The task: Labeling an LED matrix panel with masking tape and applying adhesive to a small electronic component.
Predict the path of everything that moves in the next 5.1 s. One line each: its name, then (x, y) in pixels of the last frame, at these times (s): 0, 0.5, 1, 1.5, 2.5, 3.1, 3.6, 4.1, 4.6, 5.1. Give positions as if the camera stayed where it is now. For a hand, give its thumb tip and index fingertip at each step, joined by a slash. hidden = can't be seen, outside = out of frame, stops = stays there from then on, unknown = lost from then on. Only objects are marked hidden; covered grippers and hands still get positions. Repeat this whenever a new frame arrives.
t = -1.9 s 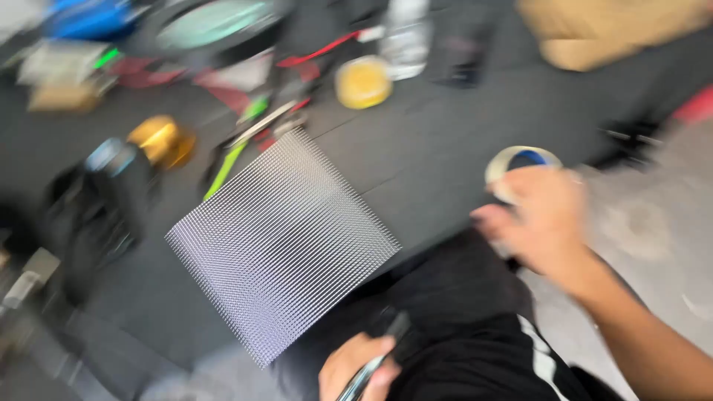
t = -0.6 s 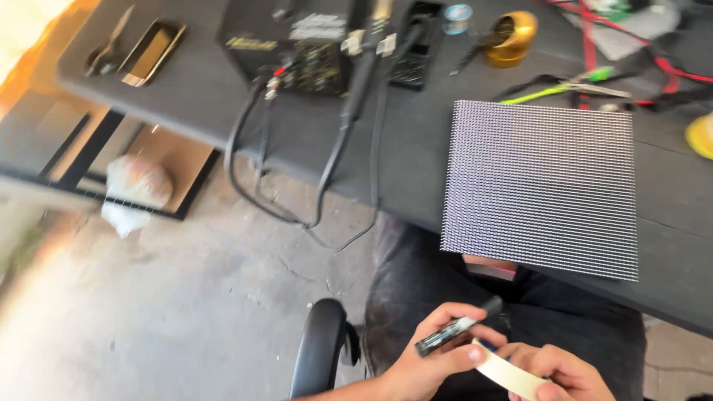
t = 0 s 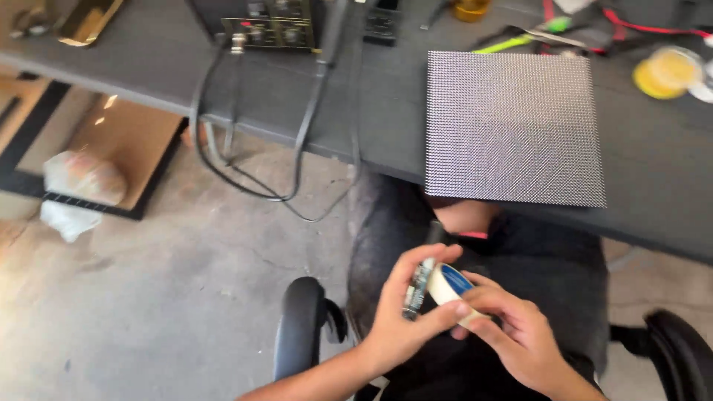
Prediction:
masking tape roll: (455, 293) (490, 323) (488, 304) (512, 318) (486, 298) (476, 341) (476, 344) (471, 369) (463, 367) (473, 381)
black marker pen: (419, 287) (449, 329) (459, 312) (496, 352) (454, 331) (428, 288) (452, 281) (457, 317) (441, 319) (439, 335)
black marker cap: (435, 236) (463, 264) (464, 250) (509, 295) (467, 269) (483, 311) (486, 327) (489, 343) (475, 345) (484, 362)
left hand: (462, 307)/(444, 252) (499, 347)/(474, 289) (507, 348)/(480, 275) (533, 352)/(536, 328) (490, 333)/(481, 303) (451, 298)/(464, 297) (455, 290)/(459, 321) (498, 351)/(486, 339) (478, 329)/(469, 338) (480, 351)/(474, 350)
right hand: (471, 319)/(456, 323) (507, 356)/(489, 347) (506, 340)/(488, 329) (521, 331)/(493, 334) (511, 321)/(484, 318) (507, 334)/(469, 334) (479, 360)/(463, 343) (478, 355)/(461, 355) (459, 356)/(456, 351) (468, 373)/(465, 369)

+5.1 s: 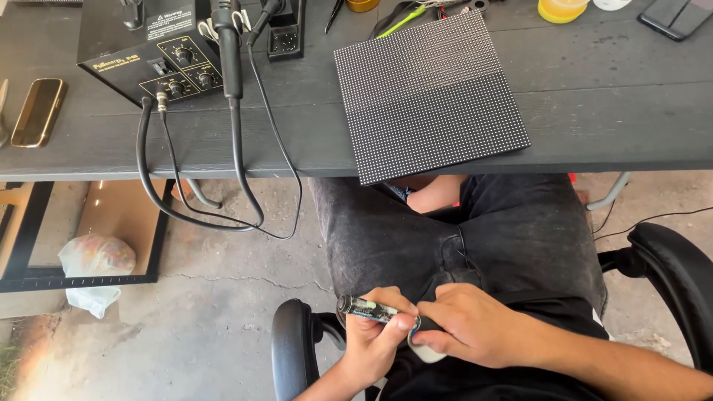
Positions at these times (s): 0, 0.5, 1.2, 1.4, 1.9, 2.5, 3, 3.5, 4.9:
masking tape roll: (428, 344) (442, 376) (431, 354) (435, 315) (431, 293) (431, 286) (425, 287) (427, 288) (436, 290)
black marker pen: (373, 311) (377, 324) (291, 292) (326, 301) (375, 283) (355, 290) (361, 298) (366, 301) (369, 297)
black marker cap: (428, 324) (436, 335) (430, 334) (444, 291) (464, 261) (461, 261) (452, 263) (452, 265) (460, 262)
left hand: (410, 315)/(412, 315) (410, 335)/(417, 327) (312, 289)/(318, 282) (346, 296)/(346, 282) (414, 292)/(406, 264) (378, 288)/(387, 281) (400, 293)/(398, 287) (408, 291)/(405, 295) (403, 296)/(399, 285)
right hand: (417, 338)/(424, 335) (425, 351)/(445, 351) (419, 350)/(437, 334) (438, 297)/(441, 307) (464, 265)/(446, 288) (458, 265)/(458, 292) (446, 265)/(448, 295) (445, 267)/(447, 296) (455, 265)/(459, 296)

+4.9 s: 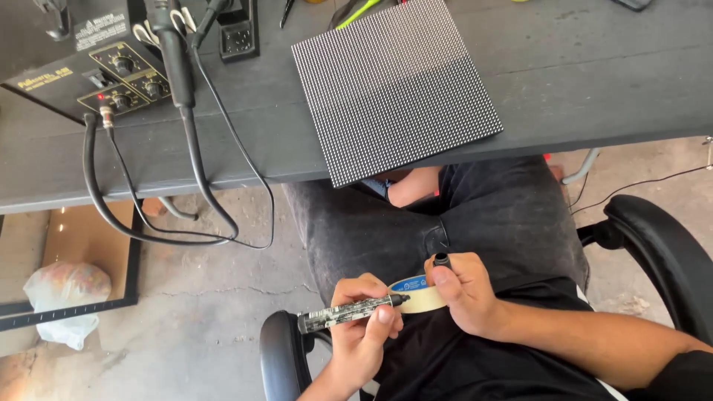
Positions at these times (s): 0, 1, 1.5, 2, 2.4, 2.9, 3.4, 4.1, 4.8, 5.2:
black marker pen: (350, 312) (357, 329) (362, 335) (362, 336) (363, 338) (359, 337) (359, 332) (359, 333) (363, 331) (365, 331)
left hand: (385, 307)/(380, 295) (399, 313)/(391, 302) (404, 313)/(395, 304) (405, 313)/(396, 304) (407, 316)/(398, 307) (400, 318)/(394, 308) (401, 312)/(395, 304) (401, 316)/(395, 304) (404, 312)/(396, 303) (407, 309)/(399, 302)

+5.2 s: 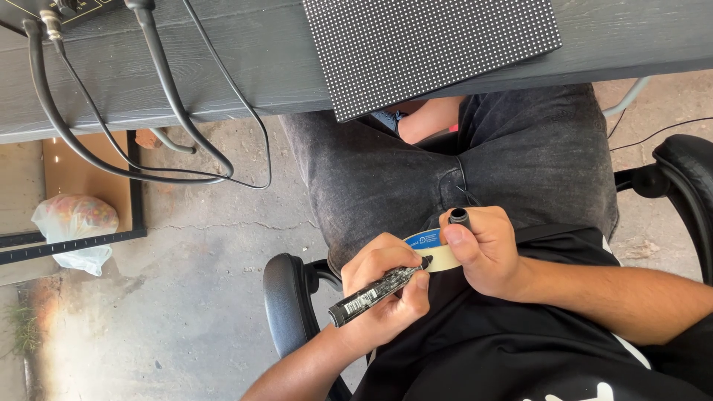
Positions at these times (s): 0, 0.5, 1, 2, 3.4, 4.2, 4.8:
black marker pen: (374, 293) (371, 298) (380, 300) (325, 262) (365, 290) (363, 293) (366, 297)
left hand: (425, 271)/(415, 261) (423, 278)/(415, 266) (431, 278)/(421, 268) (358, 238)/(357, 233) (413, 270)/(404, 260) (410, 271)/(401, 261) (416, 273)/(407, 262)

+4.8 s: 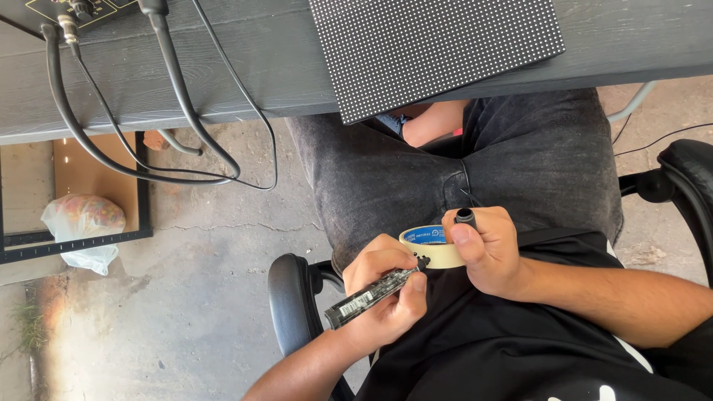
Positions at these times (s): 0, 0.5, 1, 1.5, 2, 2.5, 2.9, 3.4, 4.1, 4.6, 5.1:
black marker pen: (371, 295) (377, 294) (374, 295) (377, 293) (371, 299) (382, 297) (381, 298) (382, 297) (389, 299) stops
left hand: (420, 272)/(411, 261) (427, 269)/(417, 260) (422, 270)/(412, 261) (424, 266)/(416, 260) (420, 274)/(411, 263) (427, 269)/(420, 262) (427, 270)/(419, 264) (426, 268)/(421, 264) (434, 269)/(425, 263) (435, 270)/(427, 263) (441, 272)/(432, 262)

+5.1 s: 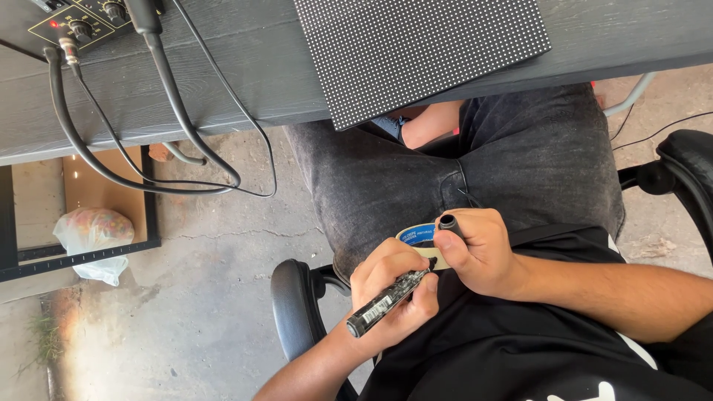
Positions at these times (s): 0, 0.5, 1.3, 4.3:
masking tape roll: (423, 245) (421, 243) (410, 266) (439, 204)
black marker pen: (387, 301) (351, 280) (358, 255) hidden
black marker cap: (449, 224) (443, 214) (416, 243) hidden
left hand: (432, 273)/(423, 264) (378, 266)/(374, 246) (386, 256)/(390, 242) (434, 208)/(434, 190)
right hand: (439, 232)/(461, 254) (437, 224)/(441, 244) (403, 259)/(401, 247) outside

